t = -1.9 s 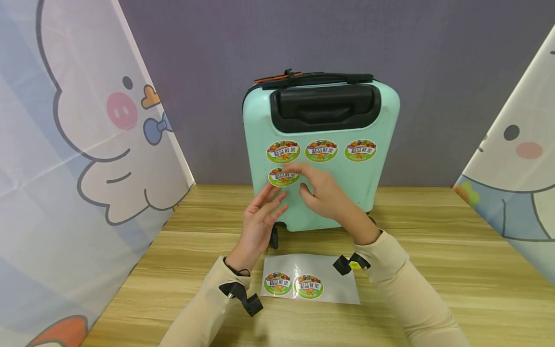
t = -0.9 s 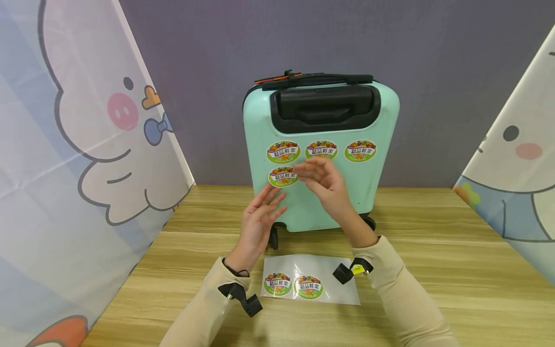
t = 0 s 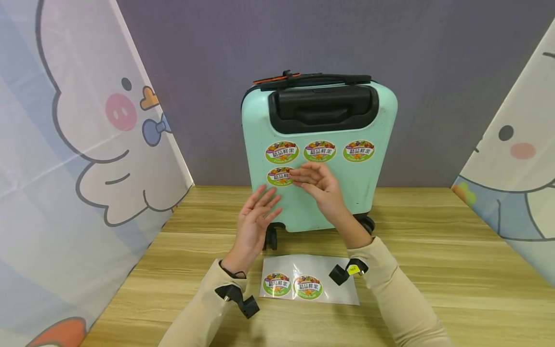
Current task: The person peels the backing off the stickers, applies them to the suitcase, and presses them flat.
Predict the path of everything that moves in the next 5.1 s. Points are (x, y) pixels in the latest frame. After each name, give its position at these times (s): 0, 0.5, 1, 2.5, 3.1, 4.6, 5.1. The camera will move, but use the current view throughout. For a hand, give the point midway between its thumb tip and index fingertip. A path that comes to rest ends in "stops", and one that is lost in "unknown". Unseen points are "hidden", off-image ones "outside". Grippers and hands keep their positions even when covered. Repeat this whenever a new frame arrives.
left hand: (267, 195) (276, 190) (280, 182) (265, 194) (271, 210) (297, 261) (303, 273)
right hand: (301, 175) (304, 173) (306, 175) (302, 189) (301, 206) (314, 264) (320, 272)

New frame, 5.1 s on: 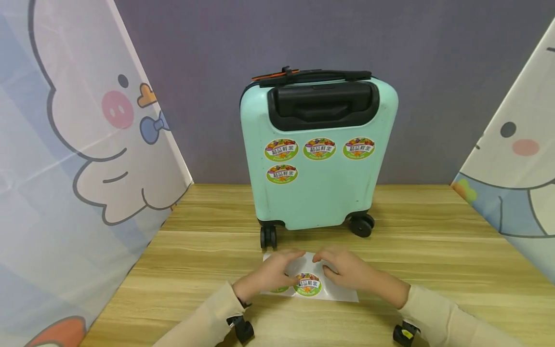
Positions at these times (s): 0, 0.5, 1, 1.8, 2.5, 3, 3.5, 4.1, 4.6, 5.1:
white sticker backing sheet: (310, 276) (310, 276) (310, 275) (309, 277) (312, 254) (314, 249) stops
oval fruit sticker: (307, 284) (307, 284) (307, 284) (305, 290) (315, 259) (319, 253) stops
left hand: (302, 271) (301, 278) (302, 280) (299, 280) (305, 256) (305, 251) stops
right hand: (320, 270) (320, 277) (319, 274) (319, 265) (315, 261) (317, 254) (323, 250) (322, 245) (323, 247) (328, 248)

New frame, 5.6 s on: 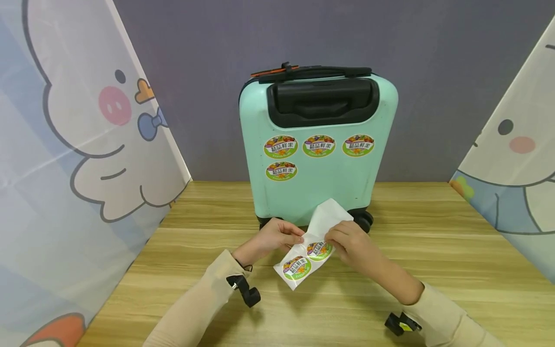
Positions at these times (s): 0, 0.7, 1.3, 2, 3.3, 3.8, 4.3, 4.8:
white sticker backing sheet: (312, 243) (310, 243) (308, 244) (308, 257) (312, 274) stops
oval fruit sticker: (320, 250) (317, 251) (323, 254) (322, 254) (321, 247) (321, 243) (319, 240) (318, 238)
left hand: (304, 243) (301, 243) (298, 245) (301, 254) (302, 264) (307, 253) (307, 246) (305, 243)
right hand: (329, 245) (329, 248) (334, 248) (334, 249) (337, 246) (337, 243) (337, 240) (338, 237)

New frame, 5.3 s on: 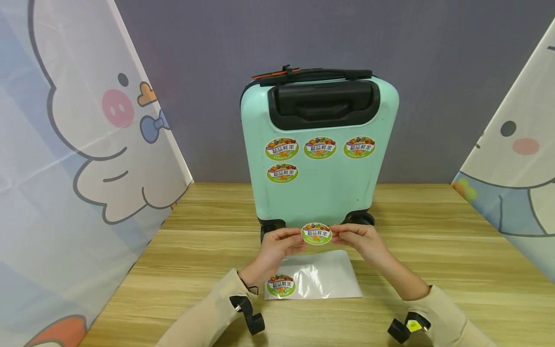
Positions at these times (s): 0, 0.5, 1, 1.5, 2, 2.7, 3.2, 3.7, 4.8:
oval fruit sticker: (317, 233) (315, 220) (316, 209) (318, 199) (318, 190) (318, 180) (319, 176) stops
left hand: (304, 238) (302, 228) (302, 218) (303, 208) (302, 201) (303, 195) stops
right hand: (338, 234) (340, 223) (344, 212) (348, 201) (350, 193) (352, 186) (352, 185) (346, 187) (339, 192)

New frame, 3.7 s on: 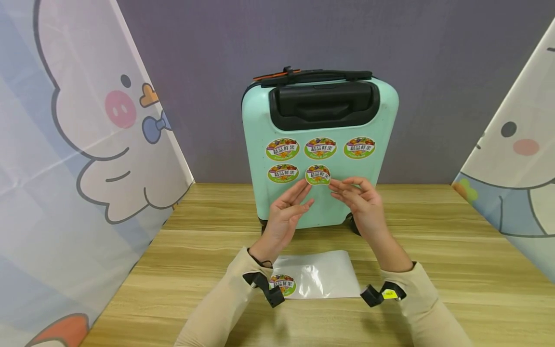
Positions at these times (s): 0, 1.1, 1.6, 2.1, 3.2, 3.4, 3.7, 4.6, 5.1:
left hand: (305, 194) (304, 193) (302, 193) (301, 194) (315, 180) (315, 176) (313, 178) (308, 195) (303, 205)
right hand: (346, 187) (339, 192) (344, 188) (341, 188) (336, 172) (337, 170) (337, 171) (331, 186) (325, 199)

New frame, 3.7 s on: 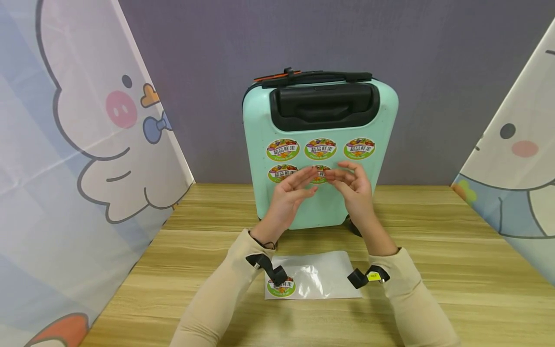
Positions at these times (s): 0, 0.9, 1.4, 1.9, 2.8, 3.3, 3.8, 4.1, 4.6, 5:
left hand: (313, 178) (308, 195) (303, 205) (299, 216) (289, 242) (284, 257) (283, 271) (285, 281) stops
right hand: (337, 172) (331, 187) (325, 200) (318, 218) (311, 242) (309, 255) (306, 269) (305, 276) stops

